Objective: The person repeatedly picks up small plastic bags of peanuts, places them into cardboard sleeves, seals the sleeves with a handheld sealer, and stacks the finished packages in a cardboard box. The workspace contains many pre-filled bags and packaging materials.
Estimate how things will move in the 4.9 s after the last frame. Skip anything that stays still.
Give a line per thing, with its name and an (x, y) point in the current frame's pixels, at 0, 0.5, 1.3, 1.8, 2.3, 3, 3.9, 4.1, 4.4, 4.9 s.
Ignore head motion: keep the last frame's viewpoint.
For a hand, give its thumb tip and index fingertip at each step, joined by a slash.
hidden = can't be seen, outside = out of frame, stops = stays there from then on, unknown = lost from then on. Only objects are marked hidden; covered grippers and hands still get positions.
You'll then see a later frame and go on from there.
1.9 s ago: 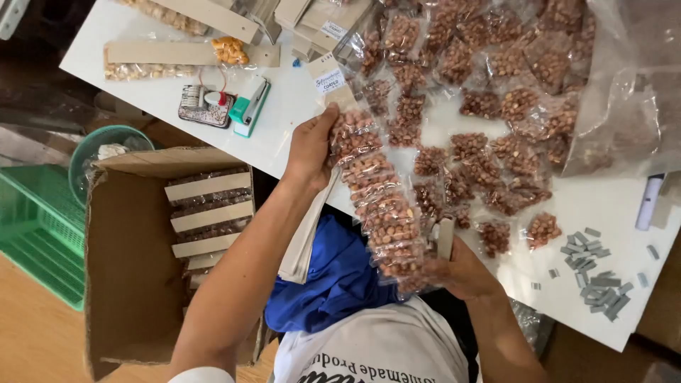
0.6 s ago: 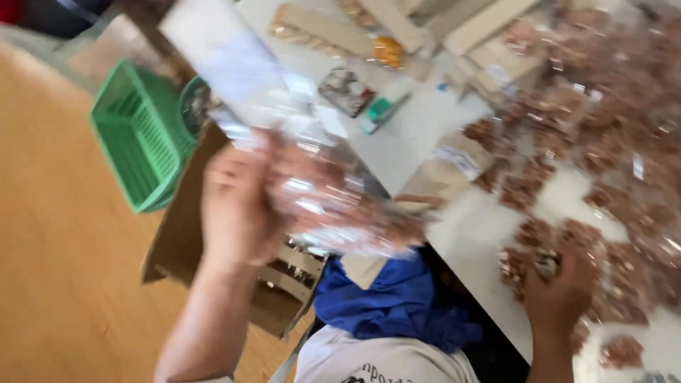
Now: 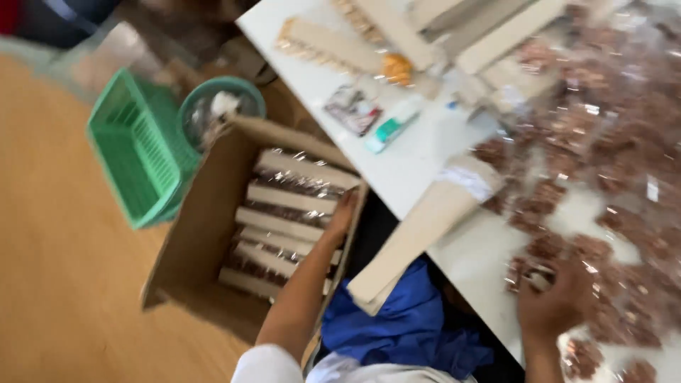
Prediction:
beige stapler: (539, 278) outside outside (542, 281) (611, 320) (641, 281) (551, 225) (651, 264) (577, 244) (588, 225)
labeled cardboard strip: (424, 229) (424, 229) (424, 229) (429, 224) (542, 139) (591, 172) (472, 106) (520, 112) (562, 131) (591, 156)
small bag of peanuts: hidden hidden hidden (572, 269) (525, 307) (551, 284) (465, 229) (497, 233) hidden hidden
small bag of peanuts: hidden hidden hidden hidden hidden hidden hidden (575, 251) (525, 244) (533, 252)
left hand: (354, 191)/(359, 188) (388, 229)/(394, 209) (401, 273)/(391, 248) (386, 280)/(381, 264) (512, 243)/(515, 235) (563, 263)/(572, 254) (466, 210)/(473, 208) (503, 213)/(511, 216) (519, 216)/(524, 226) (531, 236)/(529, 243)
right hand: (539, 268)/(555, 262) outside outside (528, 281)/(556, 277) (559, 309)/(572, 300) (598, 258)/(629, 246) (571, 223)/(577, 225) (598, 257)/(607, 253) (549, 230)/(554, 249) (656, 187)/(572, 203)

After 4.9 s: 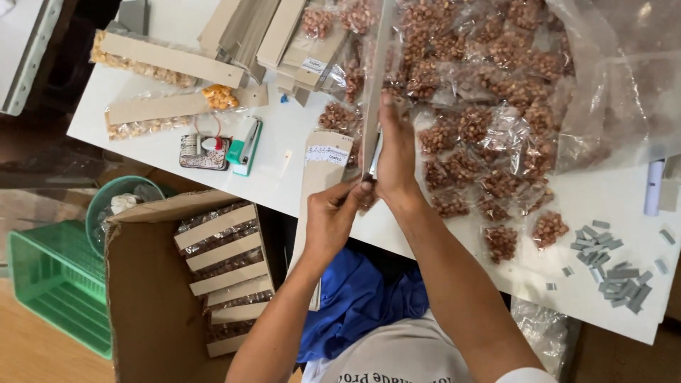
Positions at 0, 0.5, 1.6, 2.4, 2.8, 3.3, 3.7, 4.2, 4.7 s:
beige stapler: (377, 154) (396, 110) (440, 80) (430, 114) (439, 147) (499, 221) (456, 186) (449, 179) (448, 162)
labeled cardboard strip: (373, 90) (268, 100) (352, 76) (401, 76) (393, 99) (447, 161) (392, 136) stops
small bag of peanuts: (365, 197) (328, 194) hidden hidden hidden hidden hidden hidden hidden
left hand: (366, 182)/(372, 188) (309, 173)/(314, 164) (362, 158)/(375, 160) (386, 158)/(389, 177) (391, 183)/(393, 201) (422, 237)/(433, 235) (400, 227)/(406, 231) (394, 228)/(405, 224) (401, 217)/(409, 210)
right hand: (391, 99)/(361, 143) (389, 119)/(401, 100) (412, 78)/(429, 92) (407, 110)/(407, 111) (397, 213)/(412, 174) (600, 205)/(545, 194) (600, 303)/(585, 274) (580, 251)/(590, 248) (439, 221)/(446, 221)

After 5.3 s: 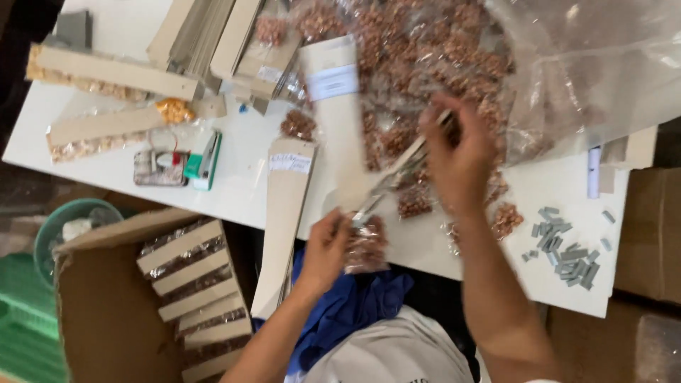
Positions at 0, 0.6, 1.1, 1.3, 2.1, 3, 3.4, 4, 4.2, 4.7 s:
beige stapler: (404, 165) (456, 136) (388, 178) (421, 160) (439, 184) (413, 158) (445, 157) (400, 151) (423, 133) (416, 143)
labeled cardboard strip: (343, 138) (337, 118) (378, 132) (341, 135) (350, 128) (401, 136) (363, 136) (393, 145) (396, 151) (363, 144)
left hand: (350, 219)/(360, 221) (351, 197)/(361, 188) (369, 208)/(376, 217) (356, 187)/(348, 176) (347, 176)/(345, 171) (372, 187)/(379, 191) (356, 167)/(357, 163) (381, 185)/(386, 189) (379, 182)/(385, 178) (345, 160)/(358, 166)
right hand: (417, 124)/(427, 113) (416, 127)/(428, 125) (398, 138)/(373, 158) (404, 165)/(422, 155) (402, 201)/(406, 191) (428, 125)/(420, 124) (406, 164)/(414, 155) (425, 111)/(398, 114) (440, 112)/(433, 112) (411, 156)/(409, 148)

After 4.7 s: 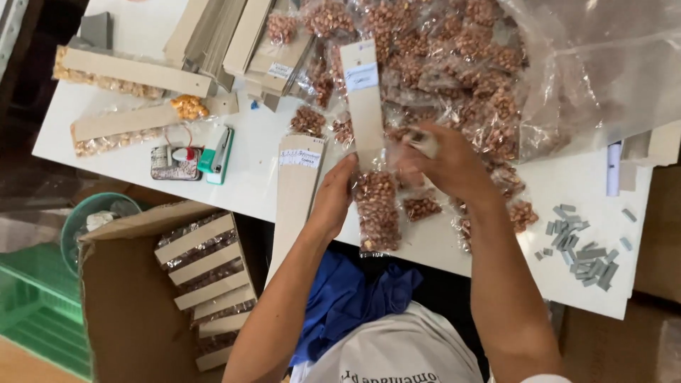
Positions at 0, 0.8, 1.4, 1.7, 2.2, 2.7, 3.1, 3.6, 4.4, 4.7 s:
beige stapler: (421, 141) (420, 130) (420, 229) (405, 202) (425, 100) (386, 126) (380, 118) (446, 92) (389, 159) (407, 95)
labeled cardboard strip: (369, 144) (369, 161) (341, 174) (339, 165) (334, 164) (356, 155) (366, 163) (350, 164) (366, 164) (366, 168)
left hand: (351, 159)/(364, 166) (363, 168)/(365, 175) (321, 158)/(322, 151) (326, 156)/(330, 147) (323, 159)/(318, 154) (335, 142)/(345, 141) (353, 153)/(364, 168) (337, 158)/(342, 155) (354, 139)/(363, 152) (353, 150)/(363, 154)
right hand: (416, 155)/(415, 147) (396, 129)/(390, 135) (401, 246)/(406, 235) (377, 210)/(384, 208) (433, 122)/(433, 101) (371, 137)/(375, 118) (378, 72)/(366, 100) (442, 103)/(453, 82) (343, 140)/(360, 135) (395, 79)/(385, 99)

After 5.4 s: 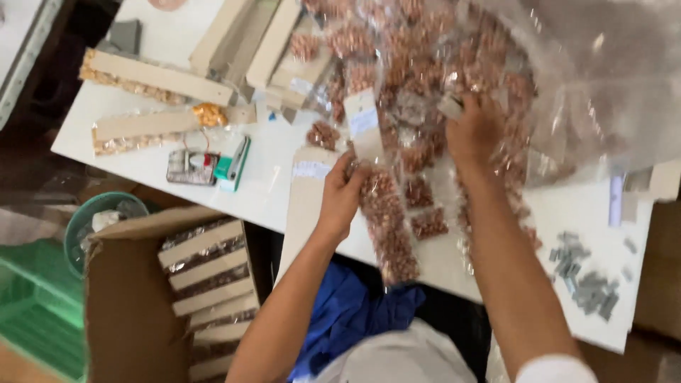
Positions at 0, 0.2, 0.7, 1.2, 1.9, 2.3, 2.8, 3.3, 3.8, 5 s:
beige stapler: (451, 105) (453, 133) (419, 109) (440, 149) (420, 193) (432, 146) (512, 96) (492, 132) (463, 198) (407, 196)
labeled cardboard strip: (379, 186) (378, 188) (384, 192) (322, 230) (213, 259) (208, 264) stops
labeled cardboard strip: hidden hidden hidden hidden (303, 222) (303, 222) (303, 222) (308, 221) (280, 135) (359, 126)
small bag of peanuts: hidden hidden hidden hidden hidden hidden hidden hidden (451, 203) (367, 223)
left hand: (368, 158)/(369, 144) (356, 152)/(355, 148) (369, 161)/(377, 172) (325, 235)/(341, 232) (253, 258)/(243, 254) (241, 254)/(238, 245) (300, 282)/(278, 259) (302, 282)/(281, 262) (311, 243)/(306, 231) (364, 200)/(372, 198)
right hand: (451, 113)/(461, 104) (427, 141)/(432, 126) (392, 103)/(391, 116) (441, 140)/(428, 145) (408, 187)/(413, 195) (406, 141)/(412, 138) (497, 99)/(513, 102) (470, 131)/(481, 129) (462, 195)/(470, 188) (384, 203)/(392, 177)

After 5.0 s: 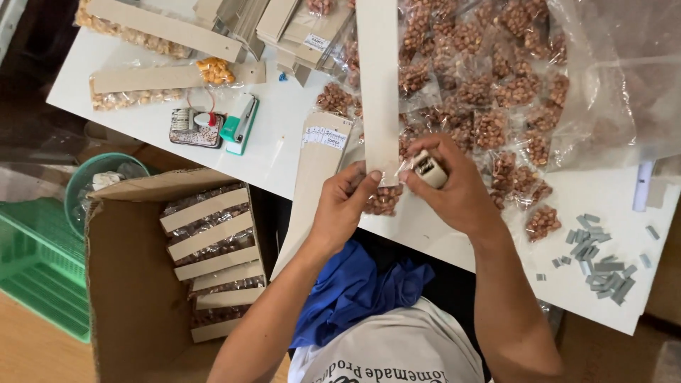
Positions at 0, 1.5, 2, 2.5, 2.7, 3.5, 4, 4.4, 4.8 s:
beige stapler: (428, 169) (399, 156) (392, 144) (444, 113) (382, 133) (379, 103) (379, 113) (365, 113) (439, 114)
labeled cardboard strip: (379, 90) (363, 86) (402, 82) (313, 78) (337, 79) (284, 85) (325, 79) (329, 93) (326, 113)
small bag of peanuts: hidden hidden hidden (376, 150) (353, 172) (340, 182) hidden hidden hidden
left hand: (381, 171)/(390, 169) (360, 148)/(366, 164) (380, 169)/(381, 167) (331, 146)/(326, 146) (327, 131)/(338, 145) (325, 149)/(316, 148) (341, 149)/(355, 164) (343, 170)/(353, 190) (344, 162)/(351, 149)
right hand: (402, 176)/(412, 148) (378, 166)/(389, 152) (417, 89)/(378, 131) (411, 117)/(410, 115) (360, 143)/(370, 131) (382, 114)/(381, 95) (355, 121)/(365, 117) (351, 106)/(352, 109) (421, 114)/(434, 107)

